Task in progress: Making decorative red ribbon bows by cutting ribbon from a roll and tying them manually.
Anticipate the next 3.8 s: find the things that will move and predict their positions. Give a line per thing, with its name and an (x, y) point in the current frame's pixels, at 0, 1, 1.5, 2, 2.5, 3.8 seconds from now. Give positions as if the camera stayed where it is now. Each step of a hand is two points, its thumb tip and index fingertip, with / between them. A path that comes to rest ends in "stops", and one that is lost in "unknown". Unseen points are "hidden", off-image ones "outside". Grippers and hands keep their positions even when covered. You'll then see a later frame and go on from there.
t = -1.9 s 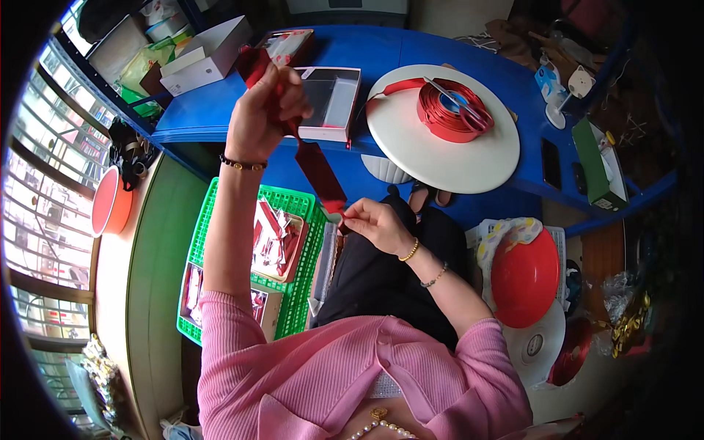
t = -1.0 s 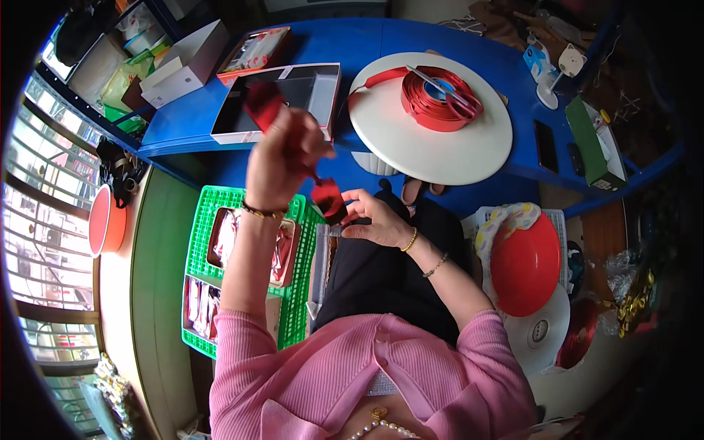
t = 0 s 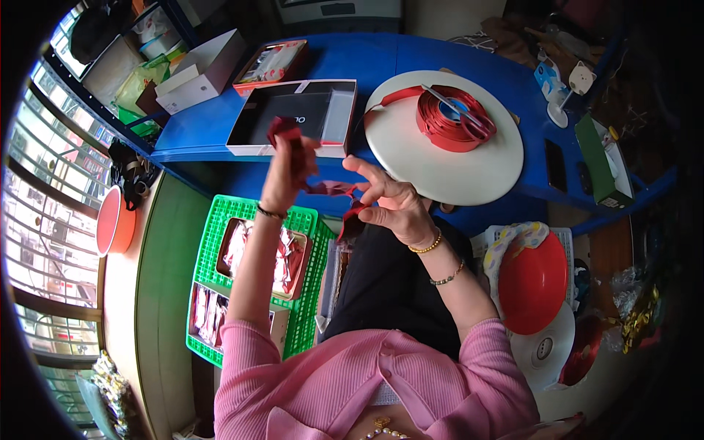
red ribbon pull-bow strip: (301, 176) (301, 182) (354, 182) (321, 183) (375, 202) (393, 237)
left hand: (274, 135)/(315, 141) (265, 128)/(295, 144) (371, 183)/(378, 182) (297, 146)/(305, 142) (394, 217)/(397, 215) (403, 252)/(409, 246)
right hand: (361, 221)/(362, 209) (374, 241)/(371, 237) (379, 192)/(374, 150) (383, 252)/(381, 249) (381, 180)/(377, 178) (406, 238)/(412, 204)

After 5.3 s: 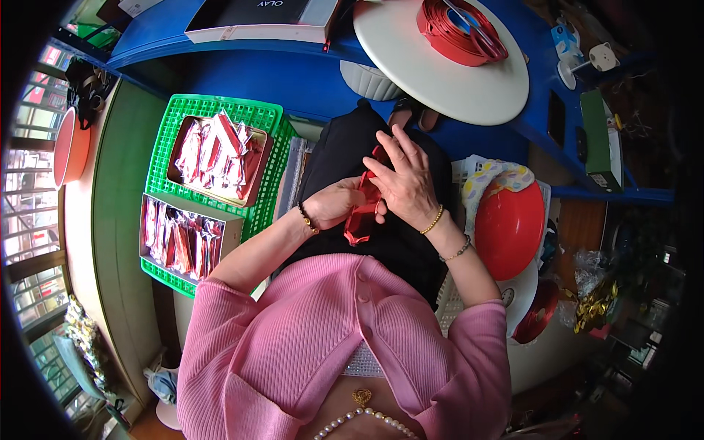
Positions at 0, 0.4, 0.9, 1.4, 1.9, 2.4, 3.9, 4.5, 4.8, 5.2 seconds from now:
red ribbon pull-bow strip: (364, 203) (354, 211) (359, 203) (359, 194) (357, 208) (357, 210) (366, 193) (366, 207) (366, 205) (363, 218)
left hand: (370, 203)/(387, 191) (368, 195)/(378, 192) (372, 191)/(380, 195) (371, 176)/(378, 173) (373, 201)/(381, 191) (373, 204)/(382, 194) (374, 183)/(387, 177) (374, 190)/(380, 189) (381, 189)/(387, 190) (377, 200)/(384, 198)
right hand: (379, 177)/(373, 158) (373, 189)/(367, 174) (375, 172)/(381, 169) (379, 175)/(381, 174) (378, 190)/(383, 189) (378, 186)/(381, 185) (380, 170)/(383, 160) (379, 173)/(370, 171) (383, 169)/(378, 157) (375, 188)/(370, 171)

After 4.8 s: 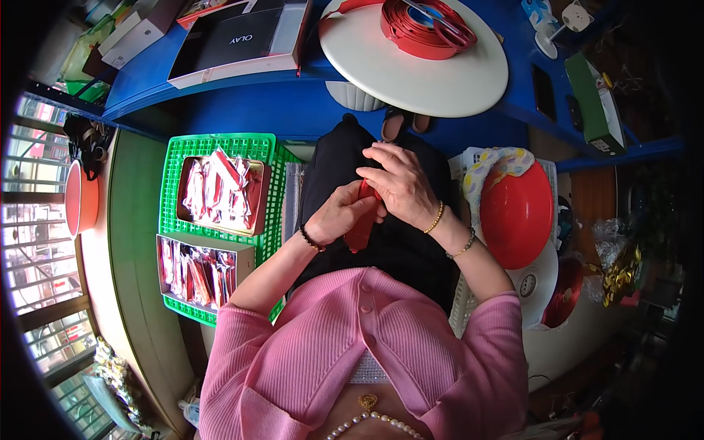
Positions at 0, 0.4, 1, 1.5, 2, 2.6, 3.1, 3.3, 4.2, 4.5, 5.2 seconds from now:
red ribbon pull-bow strip: (362, 218) (362, 230) (361, 226) (363, 227) (362, 233) (344, 193) (342, 184) (344, 176) (343, 155) (347, 152) (362, 142)
left hand: (374, 199)/(381, 199) (373, 211)/(380, 208) (368, 204)/(377, 197) (366, 204)/(372, 196) (367, 212)/(373, 202) (335, 171)/(344, 168) (332, 164)/(341, 159) (331, 154)/(341, 145) (330, 139)/(338, 134) (337, 135)/(340, 127) (295, 92)/(298, 92)
right hand: (372, 180)/(365, 169) (369, 199)/(360, 184) (368, 199)/(368, 182) (364, 190)/(363, 183) (363, 202)/(362, 184) (349, 220)/(347, 210) (351, 192)/(351, 192) (354, 187)/(355, 196) (348, 178)/(355, 167) (350, 174)/(355, 167) (364, 163)/(370, 158)

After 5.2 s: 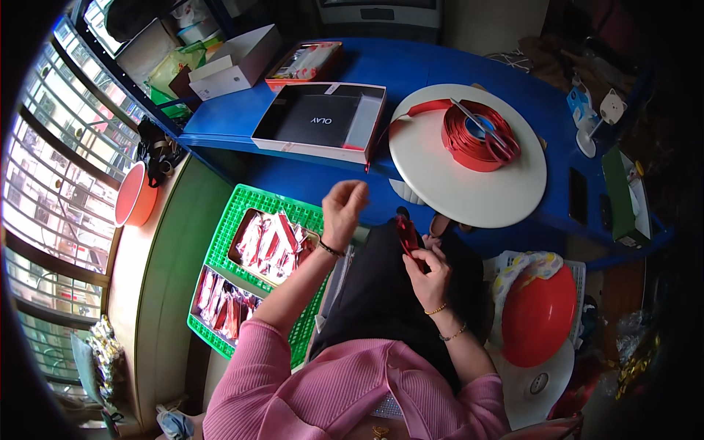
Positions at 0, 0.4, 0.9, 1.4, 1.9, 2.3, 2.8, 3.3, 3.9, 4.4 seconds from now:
red ribbon pull-bow strip: (409, 240) (421, 247) (428, 251) (439, 249) (420, 280) (411, 275) (411, 275) (403, 271) (391, 265) (381, 257)
clear plastic sleeve bag: hidden hidden (356, 128) (362, 181) (391, 241) (389, 242) (394, 236) (383, 238) (384, 257) (381, 257)
left hand: (362, 187)/(364, 186) (346, 133)/(336, 138) (340, 136)/(334, 135) (345, 174)/(351, 177) (384, 246)/(384, 251) (393, 257)/(396, 259) (404, 249)/(410, 249) (389, 234)/(398, 234) (385, 240)/(399, 248) (392, 262)/(406, 267)
right hand: (407, 258)/(414, 255) (419, 262)/(425, 262) (426, 266)/(432, 266) (437, 266)/(441, 266) (424, 297)/(430, 294) (416, 290)/(421, 290) (411, 289)/(416, 288) (407, 293)/(415, 271) (410, 287)/(408, 280) (403, 282)/(402, 275)

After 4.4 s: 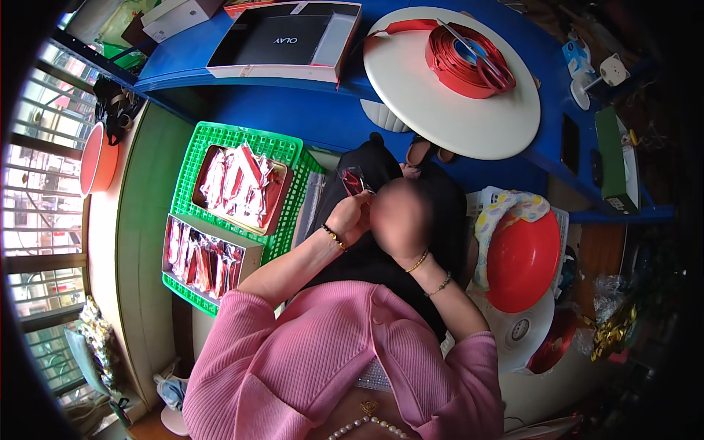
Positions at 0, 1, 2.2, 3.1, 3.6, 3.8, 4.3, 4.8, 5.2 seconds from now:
red ribbon pull-bow strip: (355, 187) (382, 179) (386, 181) (369, 188) (364, 190) (363, 195) (348, 203) (344, 205) (342, 208)
clear plastic sleeve bag: (355, 187) (381, 181) (385, 184) (367, 191) (361, 196) (362, 200) (348, 205) (344, 205) (342, 208)
left hand: (368, 193)/(384, 198) (368, 210)/(369, 218) (371, 217)/(372, 219) (342, 217)/(344, 221) (336, 221)/(336, 229) (337, 230)/(340, 235) (327, 247)/(338, 236) (342, 249)/(339, 243) (340, 241)/(335, 243)
right hand: (381, 216)/(380, 207) (382, 207)/(381, 211) (392, 235)/(399, 225) (495, 257)/(494, 260) (470, 249)/(473, 240) (379, 248)/(376, 234) (363, 253)/(357, 246) (359, 241)/(363, 241) (356, 238)/(363, 238)

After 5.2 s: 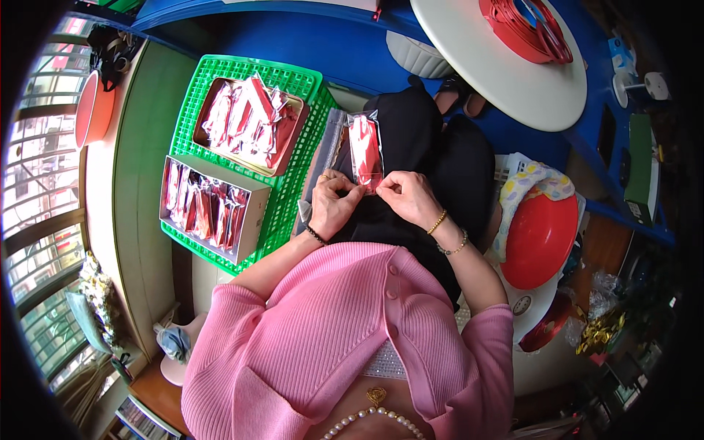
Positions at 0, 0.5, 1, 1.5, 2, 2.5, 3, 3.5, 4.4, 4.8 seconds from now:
red ribbon pull-bow strip: (365, 152) (360, 154) (315, 116) (261, 98) (258, 117) hidden hidden hidden hidden hidden
clear plastic sleeve bag: (365, 152) (360, 154) (315, 116) (261, 98) (258, 117) hidden hidden hidden hidden hidden
red-handled scissors: (544, 29) (544, 29) (544, 29) (544, 29) (544, 29) (544, 29) (531, 20) (556, 41) outside outside
left hand: (360, 189)/(353, 190) (351, 190)/(344, 193) (311, 155)/(309, 155) (270, 112)/(245, 117) (250, 140)/(238, 135) (268, 130)/(241, 111) outside (303, 150)/(298, 152) (458, 22)/outside (449, 14)/(434, 0)
right hand: (380, 187)/(386, 188) (374, 181)/(388, 190) (392, 178)/(399, 181) (406, 182)/(410, 185) (409, 183)/(412, 186) (536, 124)/(537, 122) (549, 56)/(553, 54) (558, 82)/(557, 69) (515, 31)/(526, 21) (513, 32)/(523, 19)

